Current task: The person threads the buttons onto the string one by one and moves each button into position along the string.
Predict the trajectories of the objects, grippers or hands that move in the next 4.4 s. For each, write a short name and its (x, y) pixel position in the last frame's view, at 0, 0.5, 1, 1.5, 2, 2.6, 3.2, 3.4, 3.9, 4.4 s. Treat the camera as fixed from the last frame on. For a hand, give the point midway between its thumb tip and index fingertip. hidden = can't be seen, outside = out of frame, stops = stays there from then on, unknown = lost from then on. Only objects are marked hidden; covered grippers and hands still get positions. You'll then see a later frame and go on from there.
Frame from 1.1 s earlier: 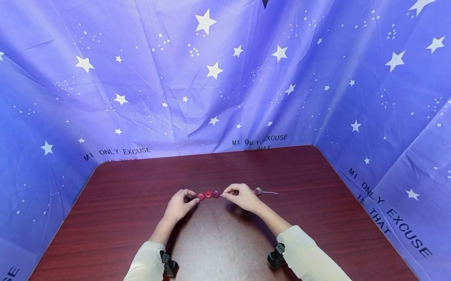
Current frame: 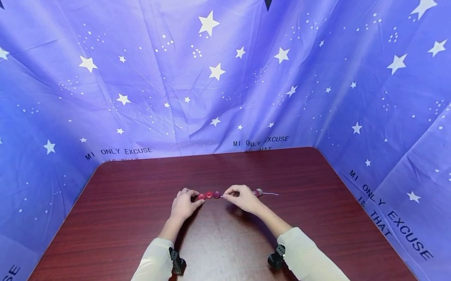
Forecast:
red button: (202, 197) (202, 196) (202, 193) (207, 191) (215, 194) (217, 194) (219, 193) stops
left hand: (204, 199) (205, 199) (205, 195) (210, 194) (218, 198) (220, 197) (221, 195) stops

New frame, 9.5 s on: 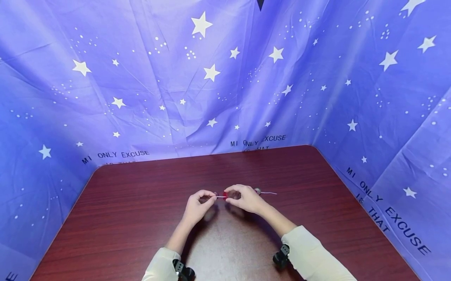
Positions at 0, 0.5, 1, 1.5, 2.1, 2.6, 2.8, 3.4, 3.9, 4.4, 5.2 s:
red button: (226, 195) (231, 194) (236, 193) (239, 192) (242, 192) (244, 193) stops
right hand: (228, 197) (233, 197) (239, 195) (241, 194) (245, 194) stops

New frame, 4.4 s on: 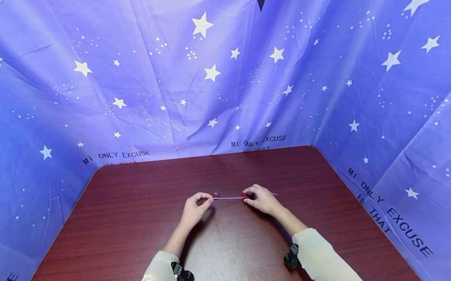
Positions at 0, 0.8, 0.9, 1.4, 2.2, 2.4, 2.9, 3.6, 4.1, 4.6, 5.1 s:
right hand: (247, 199) (247, 198) (247, 198) (247, 198) (238, 195) (234, 195) (226, 196) (221, 198) (222, 199) stops

